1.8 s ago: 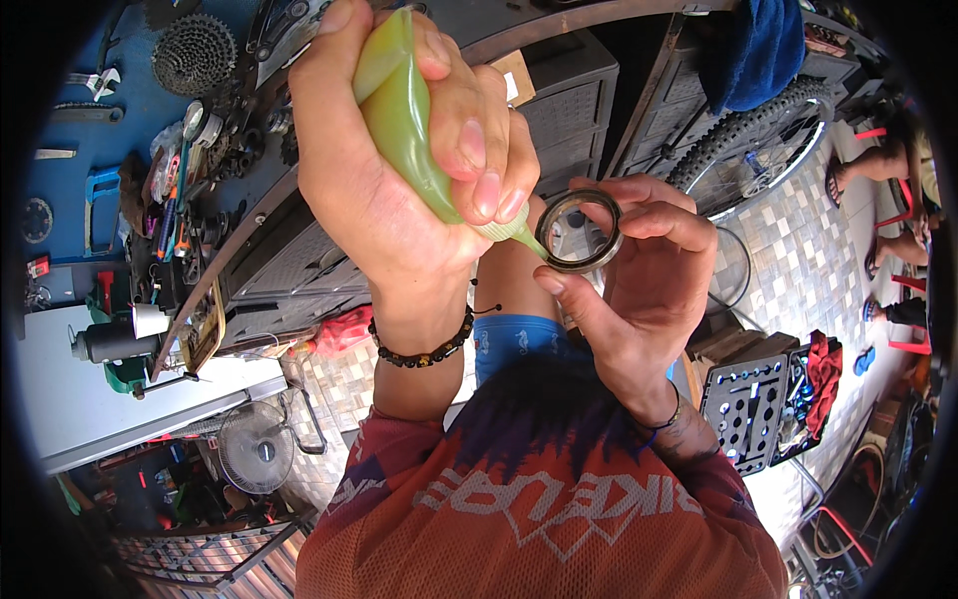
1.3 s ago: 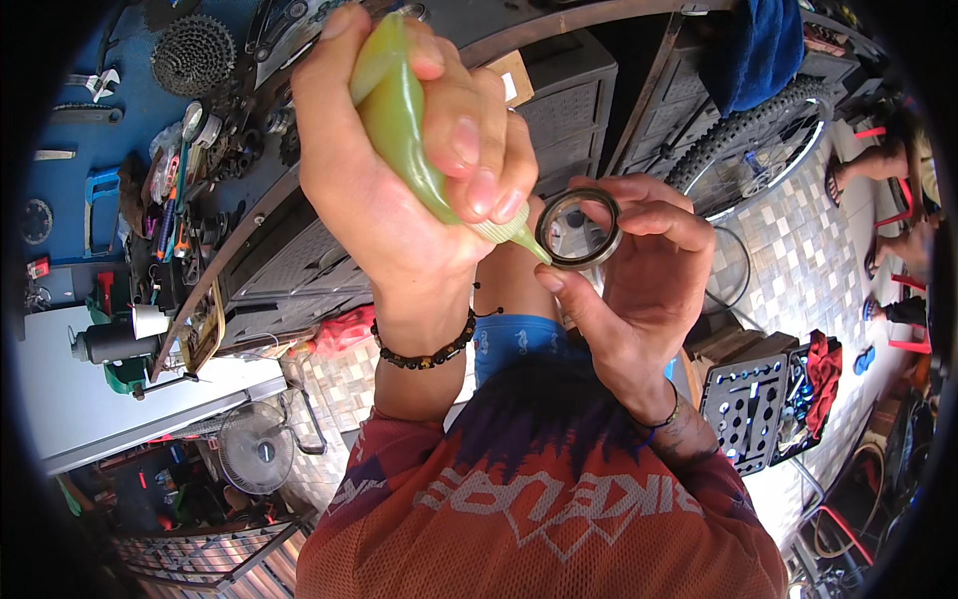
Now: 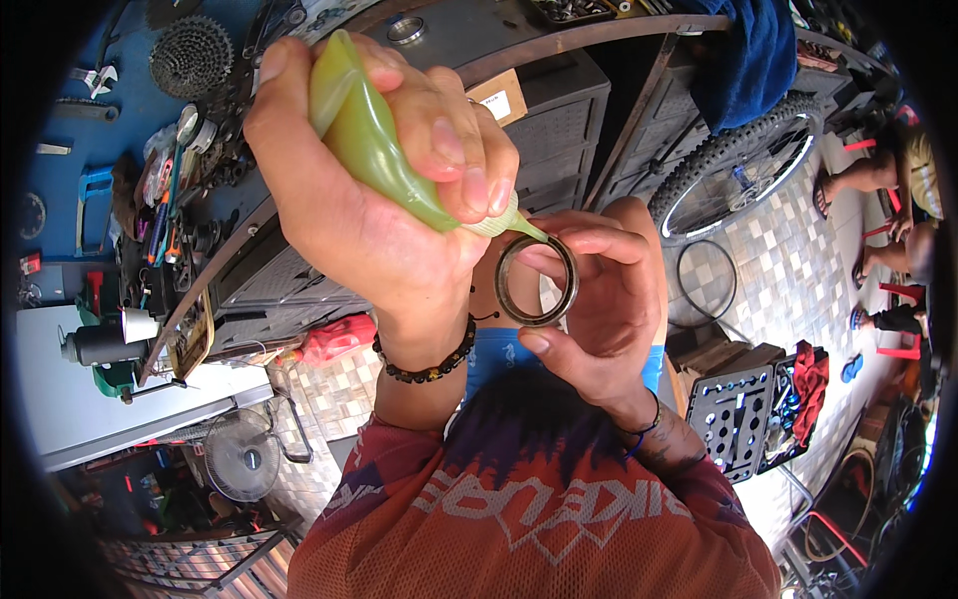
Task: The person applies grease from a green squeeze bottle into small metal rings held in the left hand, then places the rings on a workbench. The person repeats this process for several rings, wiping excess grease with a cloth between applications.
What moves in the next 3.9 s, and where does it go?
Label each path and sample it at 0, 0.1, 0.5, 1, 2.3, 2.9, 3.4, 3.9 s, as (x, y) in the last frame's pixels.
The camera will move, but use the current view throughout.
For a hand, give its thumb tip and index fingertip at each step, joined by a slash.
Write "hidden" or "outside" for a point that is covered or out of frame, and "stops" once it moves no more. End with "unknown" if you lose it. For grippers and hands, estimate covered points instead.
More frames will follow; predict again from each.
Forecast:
green squeeze bottle: (380, 145) (381, 144) (387, 142) (393, 139) (395, 143) (407, 142) (416, 146) (427, 147)
larger metal bearing ring: (536, 280) (537, 280) (537, 281) (540, 284) (543, 289) (545, 290) (549, 294) (552, 297)
left hand: (268, 65)/(383, 81) (273, 65)/(387, 79) (289, 52)/(396, 81) (297, 47)/(405, 80) (293, 38)/(413, 81) (301, 33)/(434, 85) (312, 29)/(447, 90) (323, 26)/(464, 88)
right hand: (517, 341)/(568, 235) (518, 341)/(567, 235) (523, 342)/(565, 232) (531, 345)/(566, 235) (542, 344)/(553, 230) (554, 346)/(558, 232) (566, 346)/(552, 237) (578, 339)/(548, 238)

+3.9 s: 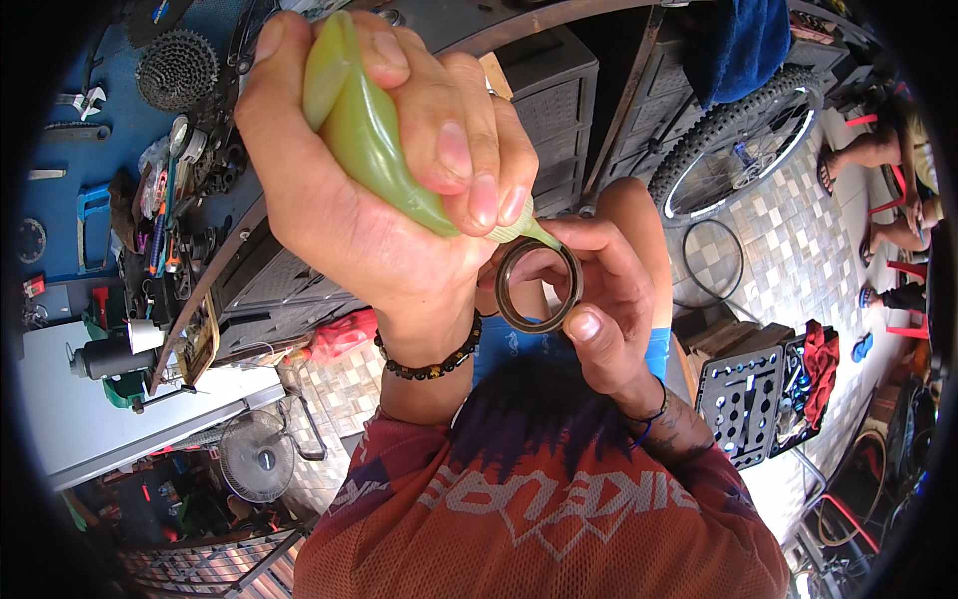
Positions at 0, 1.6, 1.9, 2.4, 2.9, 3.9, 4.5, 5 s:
green squeeze bottle: (374, 142) (394, 140) (400, 139) (416, 140) (422, 140) (341, 307) (339, 324) (322, 327)
larger metal bearing ring: (539, 286) (546, 284) (545, 284) (545, 284) (546, 283) (449, 22) (423, 40) (423, 40)
smaller silver bearing ring: (388, 18) (388, 18) (388, 18) (388, 18) (388, 18) (388, 18) (382, 22) (321, 13)
left hand: (266, 36)/(394, 77) (280, 41)/(395, 92) (285, 39)/(401, 102) (300, 18)/(441, 88) (310, 17)/(445, 87) (308, 253)/(323, 272) (301, 278)/(319, 296) (286, 286)/(305, 300)
right hand: (568, 329)/(533, 224) (587, 297)/(527, 230) (591, 294)/(524, 232) unknown

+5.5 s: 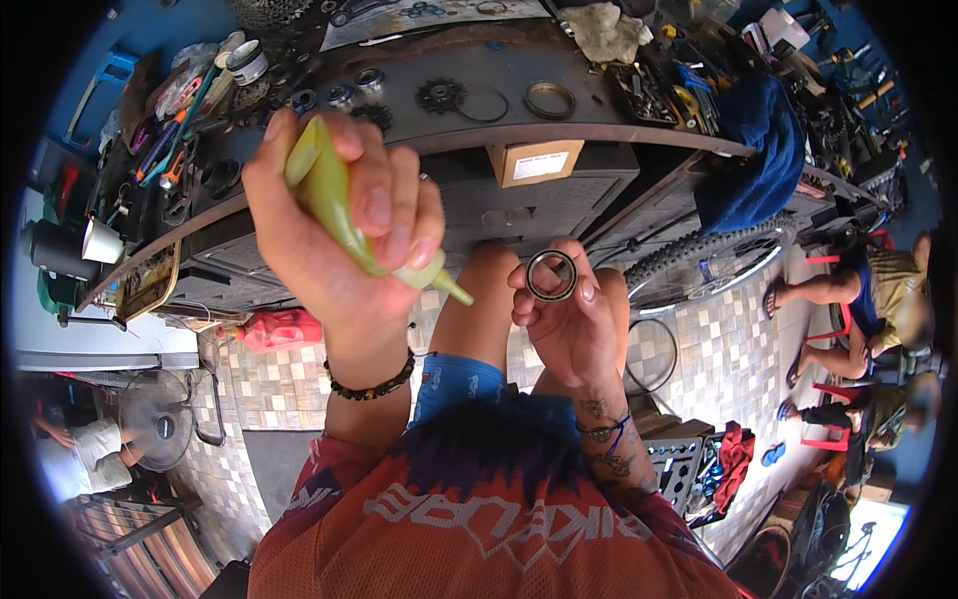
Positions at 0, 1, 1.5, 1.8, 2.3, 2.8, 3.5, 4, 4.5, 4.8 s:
green squeeze bottle: (338, 208) (596, 192) (613, 190) (611, 191) (624, 202) (619, 200) (607, 207) (600, 198) (588, 194) (583, 192)
smaller silver bearing ring: (551, 276) (599, 314) (598, 309) (592, 308) (593, 306) (590, 303) (590, 308) (588, 299) stops
left hand: (273, 123)/(346, 151) (526, 30)/(637, 135) (566, 32)/(645, 108) (571, 49)/(636, 122) (615, 39)/(669, 134) (598, 31)/(660, 120) (578, 51)/(646, 119) (578, 44)/(644, 111) (571, 35)/(632, 114) (559, 47)/(612, 146)
right hand: (594, 281)/(550, 249) (636, 282)/(552, 284) (635, 277)/(556, 288) (631, 276)/(548, 288) (630, 277)/(561, 292) (626, 274)/(559, 287) (627, 281)/(550, 286) (626, 273)/(550, 278) stops

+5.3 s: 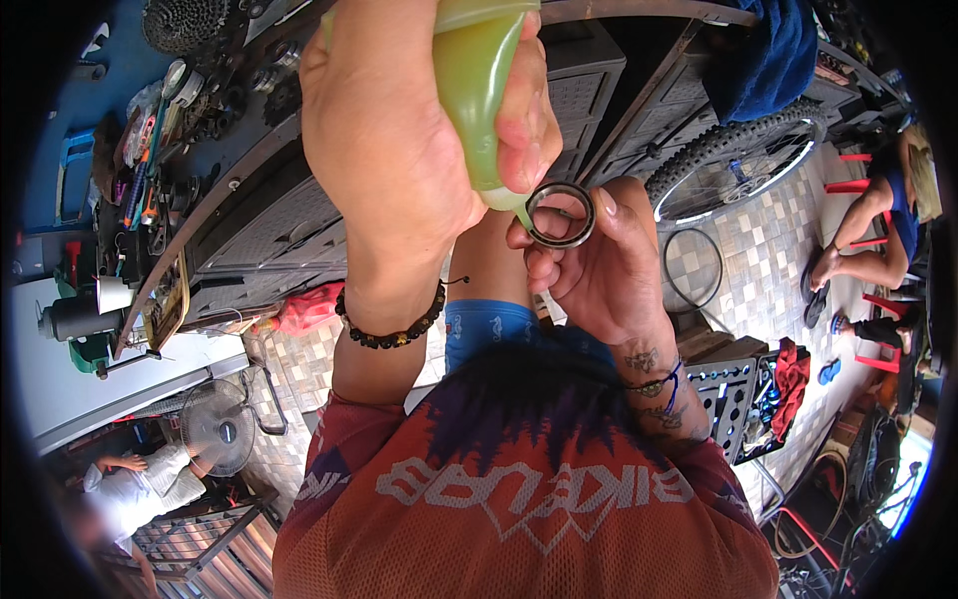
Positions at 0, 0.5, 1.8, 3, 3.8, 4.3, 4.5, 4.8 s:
green squeeze bottle: (473, 84) (463, 87) (434, 91) hidden (409, 92) stops
left hand: outside/(487, 3) outside/(489, 25) outside/(457, 33) unknown
right hand: (614, 184)/(518, 193) (608, 188)/(515, 192) (596, 203)/(527, 173) (584, 227)/(550, 162) (562, 238)/(559, 161) (558, 248)/(569, 162) (553, 251)/(574, 167) (551, 253)/(576, 170)

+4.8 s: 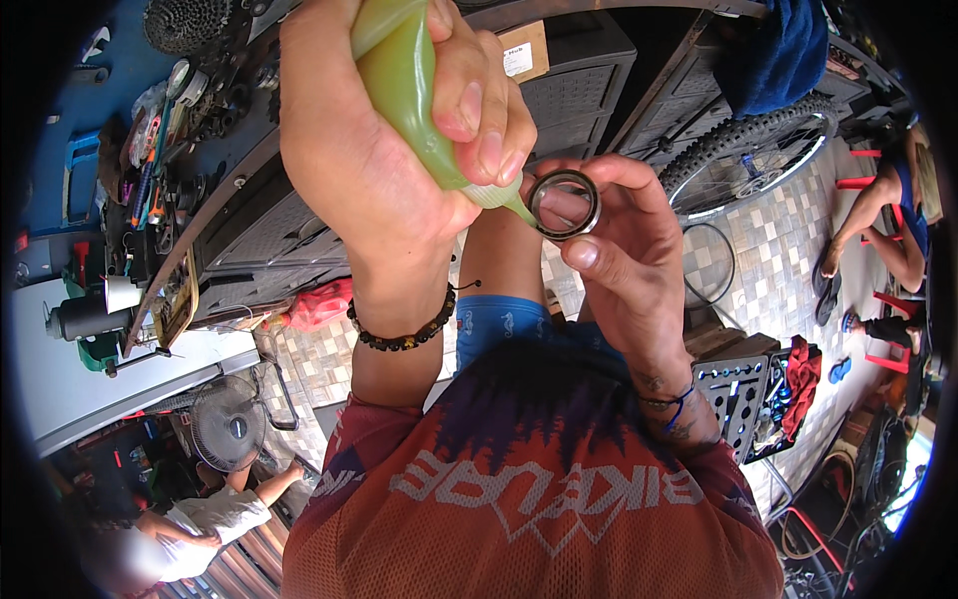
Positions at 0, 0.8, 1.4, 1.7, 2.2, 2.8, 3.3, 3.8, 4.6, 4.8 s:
green squeeze bottle: (406, 88) (377, 88) (358, 89) (328, 107) (348, 106) (357, 103) (355, 101) (362, 99) (376, 100) (378, 99)
smaller silver bearing ring: (564, 204) (568, 206) (571, 201) (558, 226) (551, 227) (542, 231) (539, 231) (538, 234) (543, 237) (545, 237)
right hand: (563, 251)/(588, 165) (550, 259)/(598, 176) (571, 245)/(591, 160) (599, 243)/(555, 174) (572, 267)/(552, 174) (559, 266)/(544, 181) (562, 260)/(539, 182) (566, 255)/(537, 183) (576, 249)/(542, 183) (582, 244)/(541, 183)

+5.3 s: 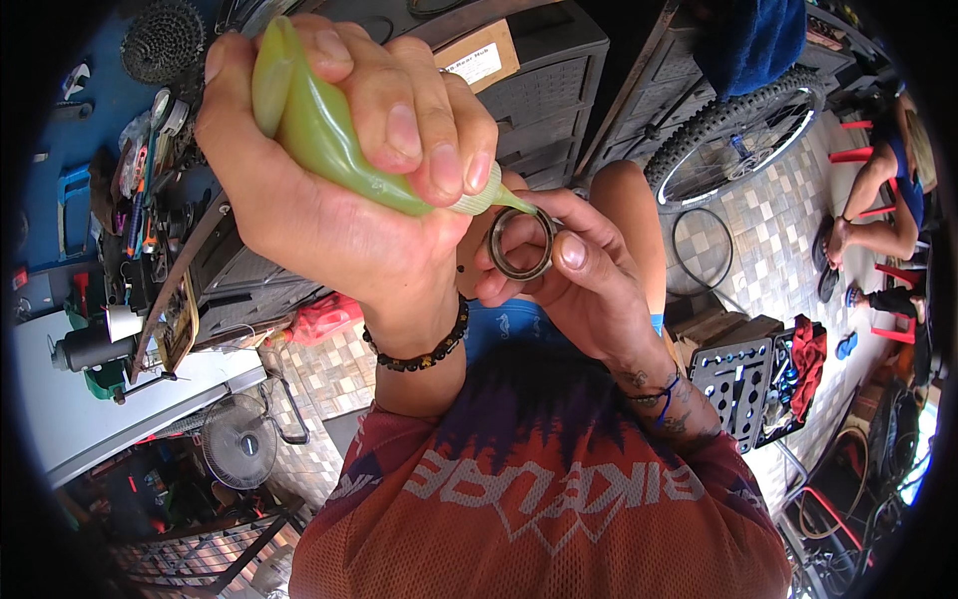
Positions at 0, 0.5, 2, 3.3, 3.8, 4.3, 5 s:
green squeeze bottle: (323, 132) (327, 132) (325, 127) (327, 173) (334, 163) (311, 249) (354, 311)
smaller silver bearing ring: (522, 243) (524, 242) (531, 239) (538, 247) (541, 244) (568, 216) (516, 9)
left hand: (230, 48)/(341, 70) (219, 51)/(339, 68) (235, 55)/(327, 69) (197, 113)/(326, 118) (213, 98)/(343, 108) (229, 224)/(303, 221) (303, 285)/(341, 288)
right hand: (560, 240)/(505, 197) (561, 232)/(501, 200) (576, 221)/(503, 205) (591, 224)/(496, 219) (597, 221)/(500, 216) (622, 217)/(549, 179) outside/(490, 1)

